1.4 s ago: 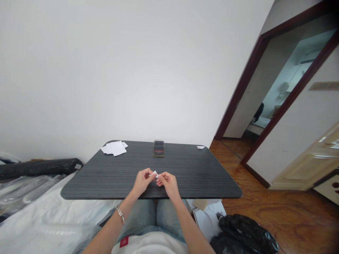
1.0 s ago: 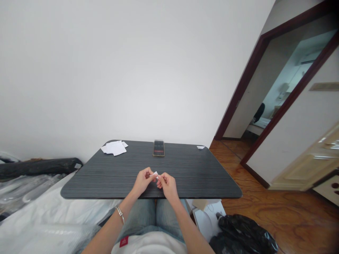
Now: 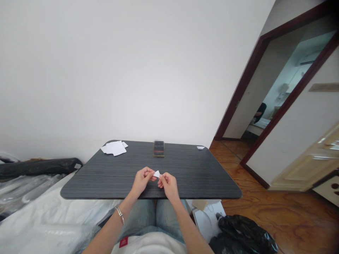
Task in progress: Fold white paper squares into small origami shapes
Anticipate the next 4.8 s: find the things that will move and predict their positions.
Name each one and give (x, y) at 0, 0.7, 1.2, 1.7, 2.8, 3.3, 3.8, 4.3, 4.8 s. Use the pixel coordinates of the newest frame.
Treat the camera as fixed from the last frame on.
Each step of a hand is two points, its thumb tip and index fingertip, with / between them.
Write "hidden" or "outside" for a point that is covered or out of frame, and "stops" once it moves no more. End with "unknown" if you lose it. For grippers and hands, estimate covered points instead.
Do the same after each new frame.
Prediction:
left hand: (155, 172)/(154, 174) (155, 174)/(155, 175) (158, 176)/(157, 179) (158, 176)/(158, 180) (159, 177)/(156, 183) (157, 174)/(157, 182) (158, 176)/(156, 182) (157, 174)/(157, 181) (154, 171)/(156, 179)

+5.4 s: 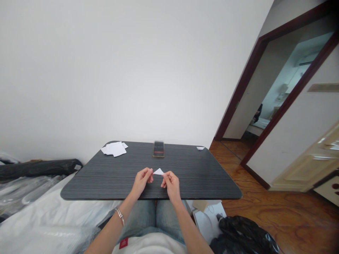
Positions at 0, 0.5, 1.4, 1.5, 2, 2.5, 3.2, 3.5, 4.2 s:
left hand: (152, 170)/(153, 176) (155, 174)/(156, 175) (154, 173)/(157, 167) (155, 174)/(158, 168) (156, 174)/(156, 177) (159, 178)/(158, 182) (157, 174)/(158, 183) (158, 178)/(159, 172) (157, 176)/(157, 174)

